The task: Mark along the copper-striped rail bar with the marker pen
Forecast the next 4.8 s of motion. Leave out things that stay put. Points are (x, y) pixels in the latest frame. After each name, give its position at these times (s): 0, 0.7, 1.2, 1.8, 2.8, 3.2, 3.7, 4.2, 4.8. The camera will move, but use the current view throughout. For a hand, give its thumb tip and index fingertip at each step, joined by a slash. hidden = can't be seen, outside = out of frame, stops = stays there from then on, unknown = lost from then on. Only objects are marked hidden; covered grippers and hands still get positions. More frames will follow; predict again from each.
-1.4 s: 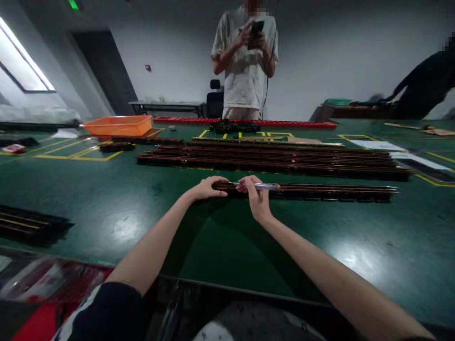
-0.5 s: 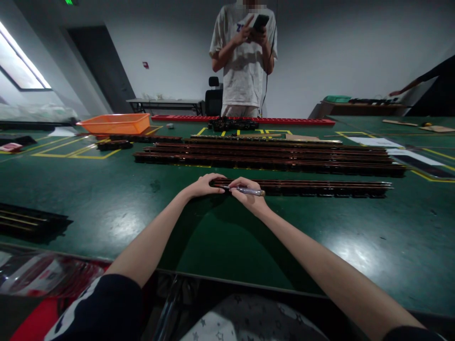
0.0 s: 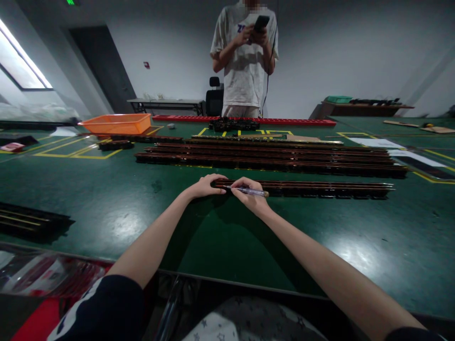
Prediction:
purple marker pen: (252, 191) (248, 188) (249, 189) (250, 190) (255, 188) (258, 181) stops
right hand: (232, 188)/(231, 190) (230, 187)/(229, 186) (230, 188)/(229, 189) (232, 187)/(231, 189) (236, 188)/(236, 188) (236, 185)/(237, 185) (240, 180)/(240, 185) stops

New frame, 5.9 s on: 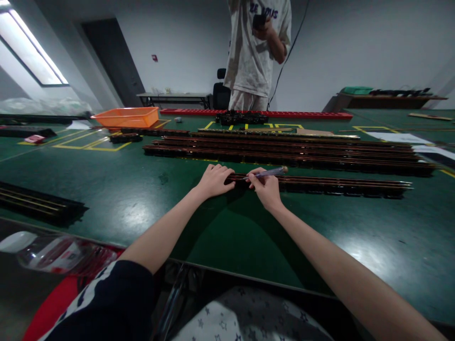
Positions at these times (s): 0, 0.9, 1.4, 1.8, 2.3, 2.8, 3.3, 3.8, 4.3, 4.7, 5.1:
copper-striped black rail bar: (309, 185) (304, 184) (304, 185) (304, 184) (304, 185) (301, 185) stops
left hand: (234, 183)/(233, 176) (230, 180)/(233, 173) (230, 179)/(233, 173) (230, 180)/(232, 173) (230, 177)/(233, 173) (226, 177)/(231, 172) (225, 176)/(231, 172) (227, 177)/(230, 173) (228, 178)/(230, 173) (230, 180)/(231, 173) (233, 183)/(230, 173)
right hand: (248, 174)/(248, 179) (249, 174)/(249, 179) (254, 172)/(253, 177) (252, 173)/(252, 178) (253, 172)/(253, 177) (253, 172)/(253, 177) (253, 172)/(253, 177) (254, 171)/(254, 177) stops

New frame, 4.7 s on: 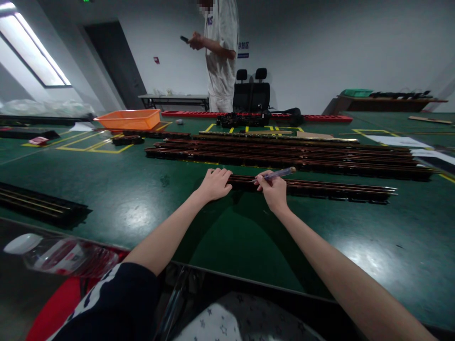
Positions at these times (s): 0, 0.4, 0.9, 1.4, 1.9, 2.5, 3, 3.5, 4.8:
left hand: (230, 183)/(231, 176) (233, 186)/(231, 176) (238, 187)/(231, 177) (239, 184)/(229, 177) (238, 182)/(232, 178) (237, 183)/(236, 179) (236, 183)/(236, 179) (236, 182)/(236, 178) (232, 181)/(237, 176)

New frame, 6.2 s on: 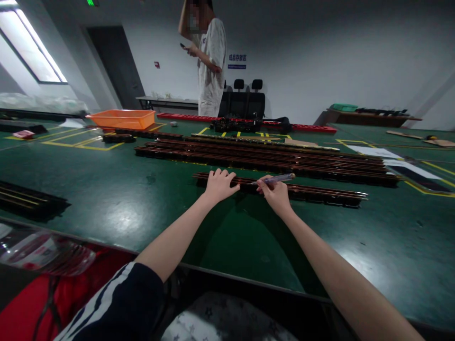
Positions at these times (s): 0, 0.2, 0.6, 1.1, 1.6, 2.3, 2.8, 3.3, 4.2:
copper-striped black rail bar: (279, 189) (276, 189) (274, 189) (273, 188) (274, 189) (272, 189) (269, 188) (269, 188) (266, 188)

